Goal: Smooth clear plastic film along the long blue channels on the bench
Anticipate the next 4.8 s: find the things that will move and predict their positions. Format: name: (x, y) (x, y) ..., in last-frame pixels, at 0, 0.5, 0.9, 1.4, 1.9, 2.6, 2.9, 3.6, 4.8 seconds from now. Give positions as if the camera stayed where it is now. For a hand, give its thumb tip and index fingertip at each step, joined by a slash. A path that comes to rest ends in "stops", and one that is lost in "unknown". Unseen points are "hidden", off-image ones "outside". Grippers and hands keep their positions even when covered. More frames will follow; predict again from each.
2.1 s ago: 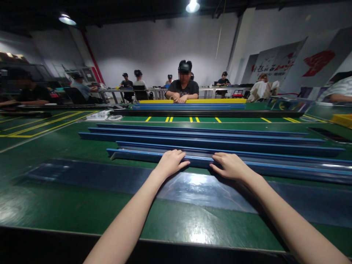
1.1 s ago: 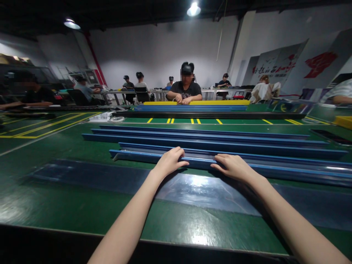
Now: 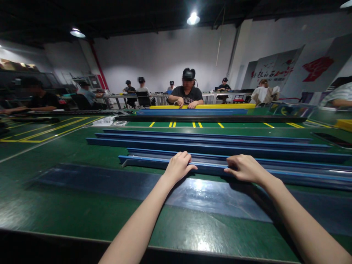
left hand: (197, 167)/(189, 165) (198, 168)/(189, 164) (194, 168)/(184, 164) (188, 167)/(179, 163) (189, 167)/(179, 163) (188, 166)/(176, 162) (188, 166)/(176, 162) (188, 166)/(176, 163) (188, 166)/(179, 163)
right hand: (225, 169)/(232, 171) (217, 170)/(222, 169) (218, 168)/(225, 170) (226, 169)/(234, 170) (221, 168)/(230, 170) (221, 167)/(229, 170) (221, 167)/(229, 170) (220, 168)/(229, 170) (218, 167)/(224, 169)

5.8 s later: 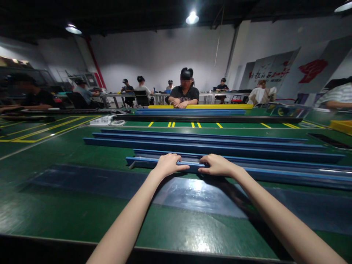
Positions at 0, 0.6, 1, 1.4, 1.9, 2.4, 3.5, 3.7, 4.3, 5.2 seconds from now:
long blue channel: (243, 168) (241, 167) (244, 170) (246, 172) (243, 171) (240, 171) (237, 171) (238, 170) (236, 171) (234, 171)
left hand: (189, 167)/(180, 164) (178, 167)/(171, 163) (178, 171)/(173, 166) (179, 172)/(174, 167) (176, 171)/(172, 167) (168, 171)/(166, 166) (164, 168)/(157, 167) (164, 168)/(157, 167) (164, 168)/(157, 167) (158, 171)/(154, 166)
right hand: (198, 170)/(201, 168) (194, 168)/(198, 171) (200, 171)/(204, 174) (206, 173)/(209, 176) (193, 171)/(192, 168) (193, 173)/(194, 172) (193, 173)/(196, 170) (193, 173)/(196, 170) (193, 173)/(196, 170) (188, 172)/(193, 172)

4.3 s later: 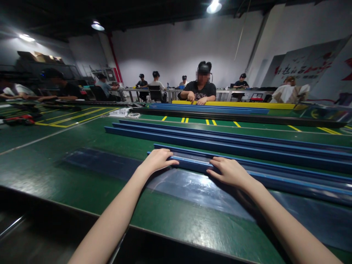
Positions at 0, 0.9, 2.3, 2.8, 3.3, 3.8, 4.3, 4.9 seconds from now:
long blue channel: (259, 174) (256, 174) (239, 171) (233, 169) (233, 169) (238, 170) (247, 172) (253, 175)
left hand: (178, 162)/(170, 161) (172, 164)/(168, 159) (166, 162)/(162, 159) (163, 159)/(156, 159) (162, 158)/(156, 159) (162, 157)/(156, 159) (175, 161)/(172, 159) (192, 166)/(187, 165)
right hand: (208, 170)/(211, 168) (203, 169)/(208, 170) (178, 161)/(182, 164) (173, 161)/(178, 163) (168, 160)/(174, 162) (169, 157)/(174, 162) (192, 163)/(194, 166) (220, 169)/(224, 173)

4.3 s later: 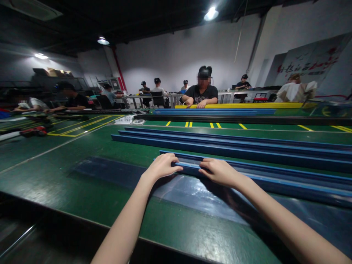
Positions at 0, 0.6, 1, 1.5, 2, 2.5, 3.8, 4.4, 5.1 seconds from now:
long blue channel: (259, 178) (265, 181) (264, 178) (251, 175) (257, 175) (255, 174) (234, 164) (233, 163) (231, 165)
left hand: (182, 168)/(178, 166) (199, 172)/(194, 171) (190, 168)/(184, 169) (177, 167)/(177, 160) (214, 172)/(213, 168) (209, 169)/(203, 168) (199, 163)/(197, 159) (200, 161)/(195, 159) (195, 151)/(192, 156)
right hand: (199, 170)/(202, 173) (229, 175)/(233, 179) (219, 173)/(223, 177) (197, 168)/(200, 169) (243, 175)/(248, 176) (237, 172)/(241, 173) (221, 165)/(222, 165) (209, 163)/(212, 162) (218, 164)/(223, 165)

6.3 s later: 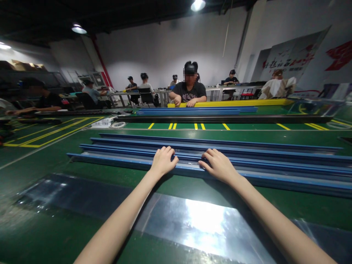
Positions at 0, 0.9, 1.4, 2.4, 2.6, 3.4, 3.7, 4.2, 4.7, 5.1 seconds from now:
long blue channel: (207, 144) (206, 144) (204, 145) (211, 156) (212, 165) (234, 188) (237, 187) (233, 185) (216, 175) (205, 174)
left hand: (175, 156)/(174, 157) (182, 141)/(179, 146) (184, 139)/(180, 146) (181, 138)/(177, 145) (179, 148)/(175, 157) (200, 170)/(197, 178) (205, 170)/(202, 177) (201, 166)/(198, 172) (190, 158)/(187, 165) (180, 161)/(178, 167)
right hand: (200, 161)/(203, 160) (215, 144)/(218, 149) (211, 138)/(217, 148) (240, 142)/(243, 154) (240, 153)/(245, 166) (267, 175)/(271, 186) (270, 177)/(273, 188) (264, 175)/(268, 185) (246, 167)/(249, 175) (232, 168)/(235, 177)

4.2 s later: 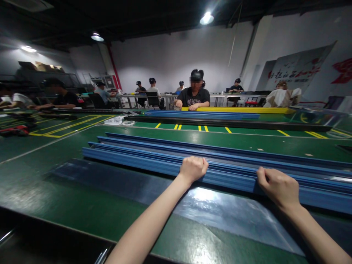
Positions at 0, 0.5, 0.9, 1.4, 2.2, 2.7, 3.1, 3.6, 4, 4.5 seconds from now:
long blue channel: (231, 178) (216, 169) (206, 168) (198, 170) (184, 168) (169, 166) (161, 165) (152, 165) (147, 162) (148, 162)
left hand: (203, 160)/(200, 166) (193, 153)/(190, 159) (185, 155)/(182, 161) (181, 155)/(177, 161) (191, 156)/(187, 162) (171, 154)/(169, 160) (189, 157)/(187, 161) (198, 162)/(194, 165) (191, 159)/(188, 163) (190, 161)/(188, 164)
right hand: (259, 170)/(262, 180) (243, 162)/(246, 171) (230, 163)/(233, 172) (220, 163)/(222, 171) (202, 165)/(204, 171) (242, 171)/(243, 174) (228, 167)/(231, 173) (208, 166)/(211, 171) (220, 167)/(223, 167) (241, 171)/(245, 174)

